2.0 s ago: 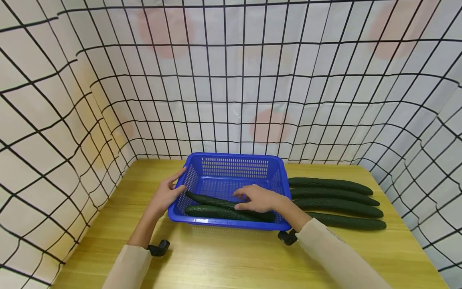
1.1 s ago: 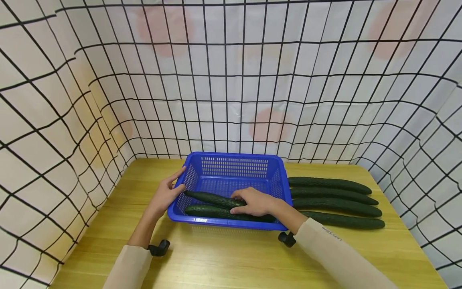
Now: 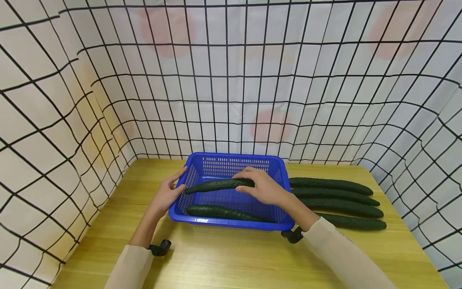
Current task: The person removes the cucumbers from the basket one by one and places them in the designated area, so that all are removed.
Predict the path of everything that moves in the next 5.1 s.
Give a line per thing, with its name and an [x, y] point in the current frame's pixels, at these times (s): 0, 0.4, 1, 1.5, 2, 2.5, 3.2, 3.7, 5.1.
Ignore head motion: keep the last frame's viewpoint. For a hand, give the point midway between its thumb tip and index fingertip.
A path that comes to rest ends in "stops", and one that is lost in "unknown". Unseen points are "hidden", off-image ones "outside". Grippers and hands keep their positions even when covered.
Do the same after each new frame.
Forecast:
dark green cucumber: [232, 183] [234, 179] [247, 172] [299, 173] [334, 185] [346, 214] [349, 231] [349, 231] [354, 236]
right hand: [237, 184] [239, 180] [254, 173] [302, 173] [340, 190] [350, 212] [350, 230] [349, 226] [276, 185]

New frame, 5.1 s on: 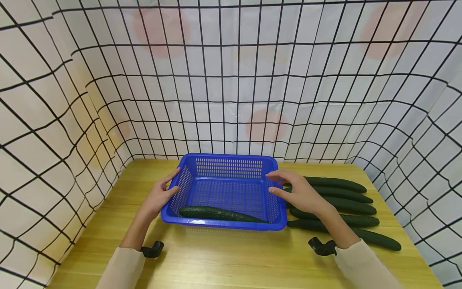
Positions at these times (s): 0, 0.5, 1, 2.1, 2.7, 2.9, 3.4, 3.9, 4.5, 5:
dark green cucumber: [220, 214] [220, 214] [220, 214] [223, 211] [228, 195] [230, 190] [247, 184] [279, 180] [313, 186] [337, 203]
right hand: [271, 184] [243, 192] [225, 199] [227, 210] [227, 197] [229, 191] [247, 184] [278, 179] [309, 185] [335, 200]

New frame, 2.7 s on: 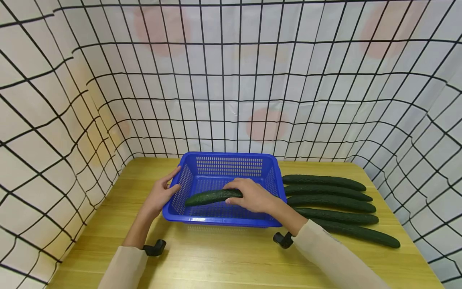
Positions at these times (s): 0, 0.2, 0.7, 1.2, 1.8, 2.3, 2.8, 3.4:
dark green cucumber: [229, 193] [231, 188] [248, 182] [280, 179] [313, 184] [337, 201] [350, 227] [345, 237]
right hand: [228, 195] [230, 189] [248, 182] [279, 177] [310, 184] [335, 198] [347, 224] [341, 235]

